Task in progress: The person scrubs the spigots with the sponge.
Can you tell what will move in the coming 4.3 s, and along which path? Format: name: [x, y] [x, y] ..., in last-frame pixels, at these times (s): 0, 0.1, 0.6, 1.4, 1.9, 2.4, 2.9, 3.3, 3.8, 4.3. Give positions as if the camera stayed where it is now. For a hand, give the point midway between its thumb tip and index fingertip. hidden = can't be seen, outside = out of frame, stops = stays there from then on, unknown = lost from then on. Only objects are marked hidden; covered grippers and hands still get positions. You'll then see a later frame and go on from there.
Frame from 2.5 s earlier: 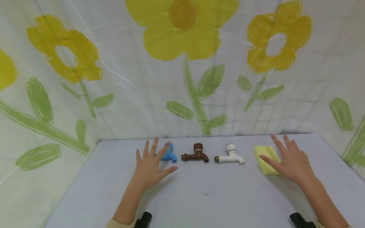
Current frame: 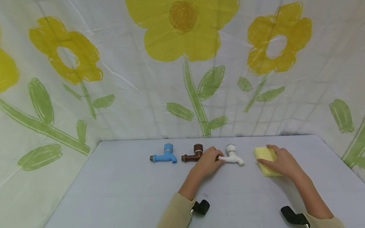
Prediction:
white plastic spigot: [232, 157] [231, 157] [234, 154] [232, 148] [233, 147] [230, 145] [229, 146] [227, 144] [222, 143] [219, 141]
yellow sponge: [267, 161] [268, 161] [270, 159] [267, 153] [258, 150] [251, 148] [247, 152] [244, 153] [238, 153] [235, 150]
left hand: [222, 160] [222, 159] [223, 157] [222, 152] [220, 150] [217, 149] [216, 147] [216, 148] [209, 146] [208, 146]
right hand: [263, 152] [263, 152] [266, 150] [260, 144] [250, 142] [243, 140] [239, 143] [237, 145] [231, 147] [230, 147]

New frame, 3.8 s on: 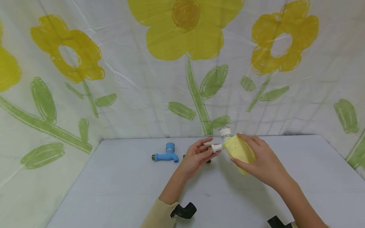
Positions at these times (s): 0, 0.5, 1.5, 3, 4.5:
white plastic spigot: [224, 142] [221, 141] [220, 141] [214, 144] [216, 154]
yellow sponge: [241, 154] [237, 150] [235, 150] stops
right hand: [234, 147] [232, 147] [227, 151] [228, 153] [231, 152]

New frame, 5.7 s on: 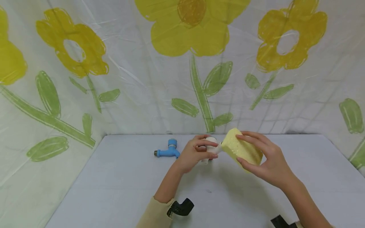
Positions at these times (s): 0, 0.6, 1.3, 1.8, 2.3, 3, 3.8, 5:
yellow sponge: [242, 149] [246, 149] [242, 155] [241, 153] [232, 150] [232, 149] [230, 150] [229, 151]
left hand: [215, 150] [206, 142] [204, 140] [205, 138] [204, 133] [203, 136] [204, 136] [201, 134]
right hand: [236, 149] [240, 150] [236, 158] [233, 156] [225, 152] stops

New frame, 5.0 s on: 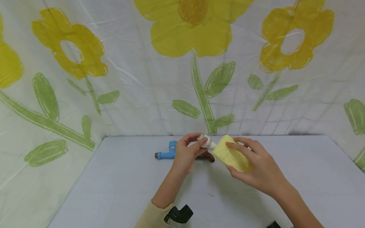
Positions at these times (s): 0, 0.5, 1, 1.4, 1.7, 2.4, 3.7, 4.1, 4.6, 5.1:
white plastic spigot: [212, 145] [217, 149] [216, 146] [217, 148] [219, 149] [216, 143] [208, 136] [200, 131] [202, 136] [211, 150]
left hand: [203, 137] [209, 141] [209, 142] [211, 144] [210, 143] [208, 141] [198, 134] [190, 131] [193, 133] [208, 142]
right hand: [227, 156] [232, 149] [227, 148] [232, 148] [232, 147] [229, 150] [226, 154] [226, 155] [230, 152] [227, 151]

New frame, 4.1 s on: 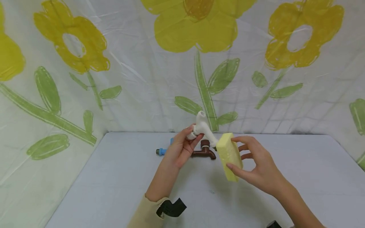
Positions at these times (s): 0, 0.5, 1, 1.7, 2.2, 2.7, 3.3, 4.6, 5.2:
white plastic spigot: [202, 128] [204, 133] [213, 148] [217, 152] [214, 150] [210, 149] [206, 150] [205, 158] [208, 161]
yellow sponge: [229, 156] [233, 154] [233, 151] [238, 145] [238, 146] [236, 149] [236, 154] [237, 167] [241, 170]
left hand: [192, 128] [195, 130] [210, 139] [218, 140] [215, 142] [211, 144] [210, 147] [208, 162] [203, 162]
right hand: [228, 153] [233, 150] [230, 149] [234, 147] [234, 147] [232, 149] [229, 155] [228, 165] [231, 159]

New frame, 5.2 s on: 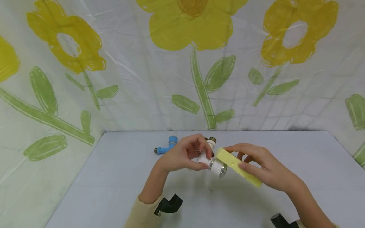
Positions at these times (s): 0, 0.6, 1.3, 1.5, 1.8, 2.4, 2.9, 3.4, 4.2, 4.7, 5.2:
white plastic spigot: [205, 159] [210, 156] [212, 146] [211, 147] [206, 148] [204, 146] [206, 146] [208, 144] [213, 143] [217, 144] [213, 147]
yellow sponge: [238, 167] [242, 163] [245, 152] [245, 151] [242, 150] [237, 150] [236, 146] [235, 140] [238, 141] [245, 143] [239, 146]
left hand: [201, 160] [201, 152] [211, 144] [210, 144] [209, 142] [205, 136] [206, 139] [206, 136] [208, 137] [211, 138] [214, 140]
right hand: [228, 156] [234, 150] [239, 145] [239, 148] [233, 151] [231, 154] [232, 152] [237, 146] [237, 147] [243, 150] [240, 147]

